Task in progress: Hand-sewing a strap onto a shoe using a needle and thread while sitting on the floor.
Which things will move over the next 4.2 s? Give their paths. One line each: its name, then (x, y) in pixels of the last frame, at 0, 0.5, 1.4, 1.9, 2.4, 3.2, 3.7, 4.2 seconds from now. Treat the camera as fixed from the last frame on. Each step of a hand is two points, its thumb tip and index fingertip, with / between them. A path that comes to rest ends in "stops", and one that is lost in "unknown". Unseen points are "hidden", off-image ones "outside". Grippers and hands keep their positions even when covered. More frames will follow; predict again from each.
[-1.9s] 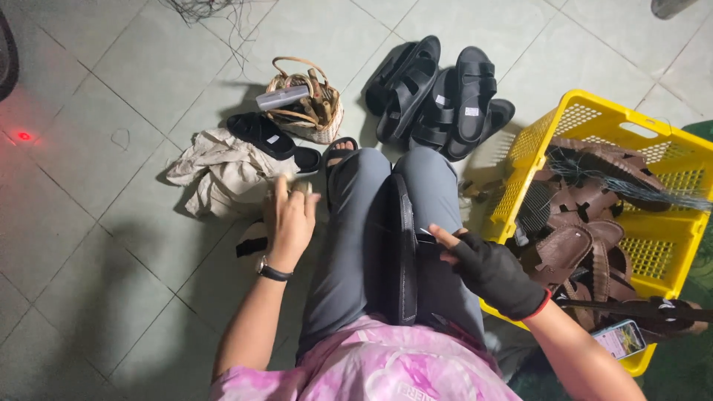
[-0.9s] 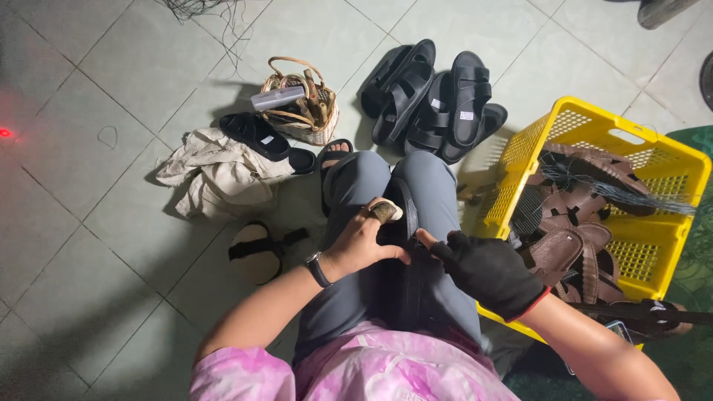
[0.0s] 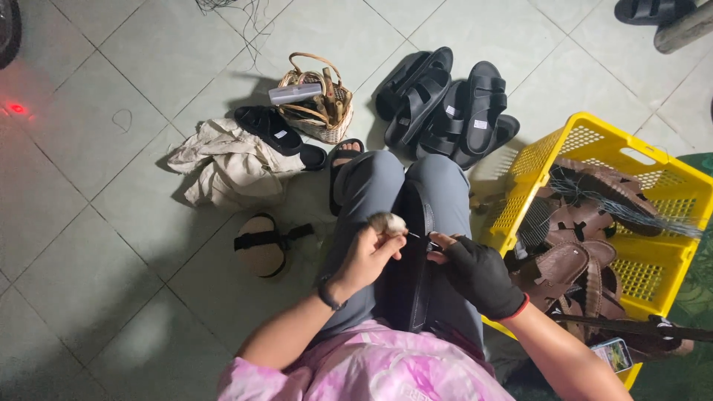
sewing awl needle: (431, 244) (477, 240) (473, 216) (439, 246) (429, 240) stops
left hand: (405, 242)/(407, 233) (436, 249)/(425, 237) (415, 254)/(391, 243) (397, 224)/(401, 231) (410, 249)/(385, 225) (420, 260)/(408, 213) (423, 262)/(411, 215) (416, 260)/(396, 243)
right hand: (434, 257)/(432, 237) (479, 271)/(459, 240) (481, 228)/(482, 196) (446, 262)/(437, 251) (431, 247)/(424, 241) (448, 254)/(428, 229) (452, 263)/(442, 245) (442, 253)/(438, 237)

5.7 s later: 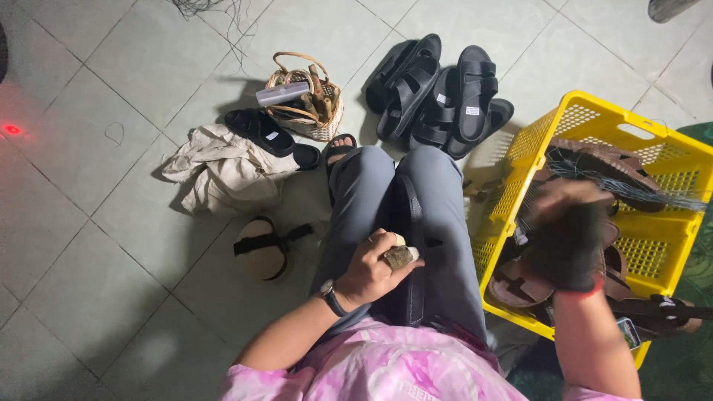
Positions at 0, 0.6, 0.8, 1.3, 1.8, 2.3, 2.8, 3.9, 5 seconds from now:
sewing awl needle: (537, 196) (440, 245) (437, 240) (425, 230) (429, 227) (427, 229) (429, 229) (425, 227) (578, 148)
left hand: (425, 260)/(410, 256) (393, 219)/(400, 231) (358, 184)/(388, 193) (409, 245)/(382, 221) (365, 207)/(358, 186) (417, 253)/(401, 206) (416, 244)/(409, 208) (402, 237)/(397, 217) (430, 260)/(411, 251)
right hand: (523, 196)/(529, 189) (436, 252)/(433, 237) (439, 255)/(431, 246) (425, 236)/(419, 232) (443, 245)/(430, 220) (445, 246)/(428, 223) (455, 252)/(436, 232) (435, 242)/(429, 223) (523, 191)/(534, 186)

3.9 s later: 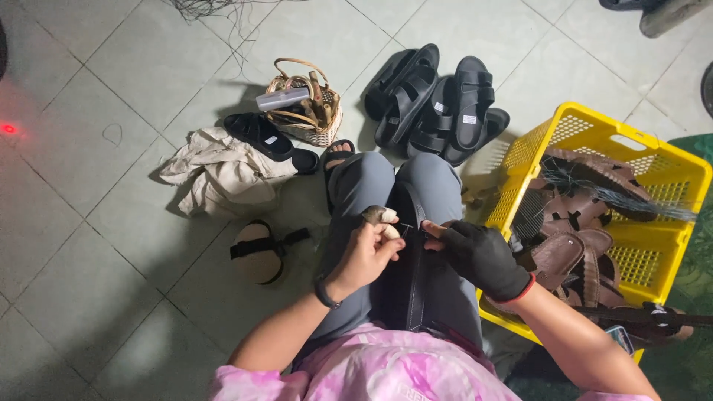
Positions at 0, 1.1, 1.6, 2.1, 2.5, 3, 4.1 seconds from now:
sewing awl needle: (424, 231) (575, 156) (439, 233) (439, 218) (432, 220) (429, 227) (422, 225)
left hand: (402, 241)/(396, 221) (429, 263)/(411, 254) (400, 218)/(404, 230) (406, 123)/(421, 147) (357, 158)/(347, 152) (419, 252)/(402, 209) (420, 249)/(396, 205)
right hand: (434, 246)/(428, 228) (521, 198)/(531, 193) (435, 249)/(433, 222) (421, 233)/(420, 229) (447, 243)/(434, 211) (442, 241)/(425, 221) (431, 240)/(428, 226)

